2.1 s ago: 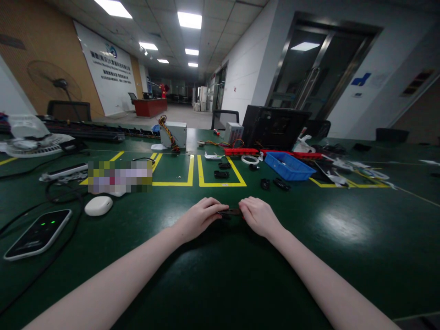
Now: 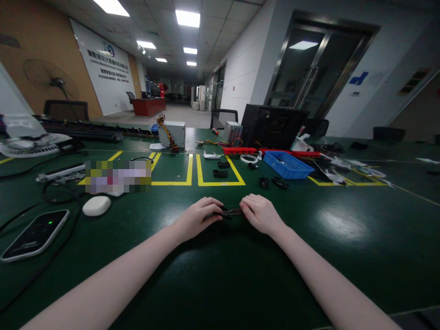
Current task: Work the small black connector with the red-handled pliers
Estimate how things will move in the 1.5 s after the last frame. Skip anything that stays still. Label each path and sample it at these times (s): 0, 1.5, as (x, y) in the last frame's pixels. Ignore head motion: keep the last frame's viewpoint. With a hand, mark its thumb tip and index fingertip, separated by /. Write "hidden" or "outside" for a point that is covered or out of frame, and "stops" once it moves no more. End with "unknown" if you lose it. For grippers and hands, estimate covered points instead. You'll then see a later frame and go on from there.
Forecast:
left hand: (220, 217)/(223, 215) (217, 213)/(227, 204)

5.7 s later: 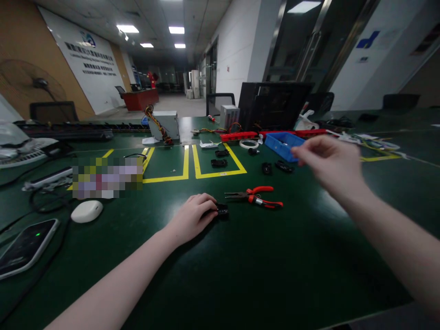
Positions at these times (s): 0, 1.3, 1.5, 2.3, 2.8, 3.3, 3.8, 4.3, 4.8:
red-handled needle-nose pliers: (254, 196) (254, 185) (255, 187) (248, 201) (248, 204) (251, 205) (251, 206) (249, 210) (251, 211)
small black connector: (222, 210) (230, 205) (228, 204) (220, 200) (221, 199) (218, 205) (218, 204) (215, 208) (217, 209)
left hand: (215, 213)/(218, 212) (223, 210)/(228, 206) (220, 206)/(225, 204) (219, 205)/(222, 204) (219, 208)/(222, 204) (219, 209)/(223, 203) (223, 212)/(223, 196) (227, 219)/(218, 203) (228, 219)/(212, 210)
right hand: (286, 159)/(287, 163) (261, 198)/(262, 184) (262, 200)/(261, 182) (260, 211)/(256, 192) (260, 214)/(256, 195) (261, 215)/(257, 200) (261, 214)/(256, 203) (259, 218)/(254, 205) (261, 220)/(256, 203)

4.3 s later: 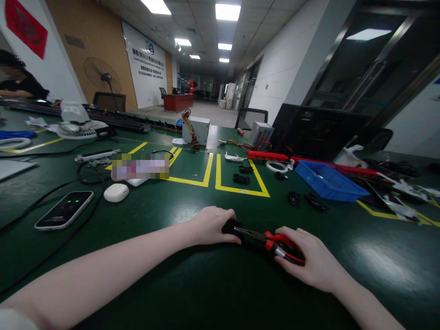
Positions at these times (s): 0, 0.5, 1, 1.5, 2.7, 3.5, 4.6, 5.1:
left hand: (242, 244)/(234, 223) (243, 244)/(226, 227) (240, 241)/(227, 227) (242, 245)/(227, 231) (242, 244)/(245, 220) (236, 232)/(237, 233) (230, 238)/(232, 234) (231, 237)/(231, 233)

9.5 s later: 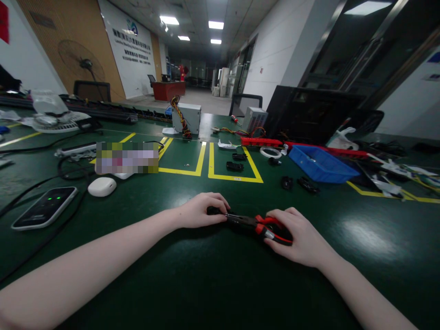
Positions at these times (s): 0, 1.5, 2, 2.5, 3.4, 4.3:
red-handled needle-nose pliers: (260, 225) (261, 226) (260, 226) (263, 223) (265, 216) (263, 218)
small black connector: (216, 212) (218, 212) (219, 211) (219, 211) (229, 215) (231, 219)
left hand: (225, 220)/(227, 219) (230, 217)/(232, 218) (232, 216)/(231, 219) (230, 216)/(231, 219) (228, 204)/(230, 206) (229, 212)/(233, 212)
right hand: (267, 237)/(264, 221) (269, 239)/(267, 223) (268, 238)/(265, 221) (273, 234)/(267, 210) (270, 226)/(265, 205) (257, 226)/(260, 207)

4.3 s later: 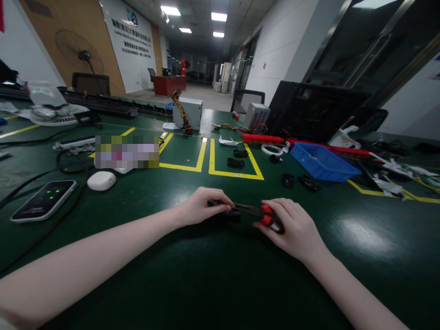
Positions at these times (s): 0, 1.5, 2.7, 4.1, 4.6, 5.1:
small black connector: (232, 214) (220, 212) (219, 210) (221, 210) stops
left hand: (230, 208)/(234, 208) (226, 221)/(228, 218) (229, 216)/(231, 215) (228, 215)/(231, 214) (231, 226)/(230, 217) (229, 224)/(229, 218)
right hand: (258, 222)/(261, 203) (260, 226)/(263, 217) (257, 224)/(262, 217) stops

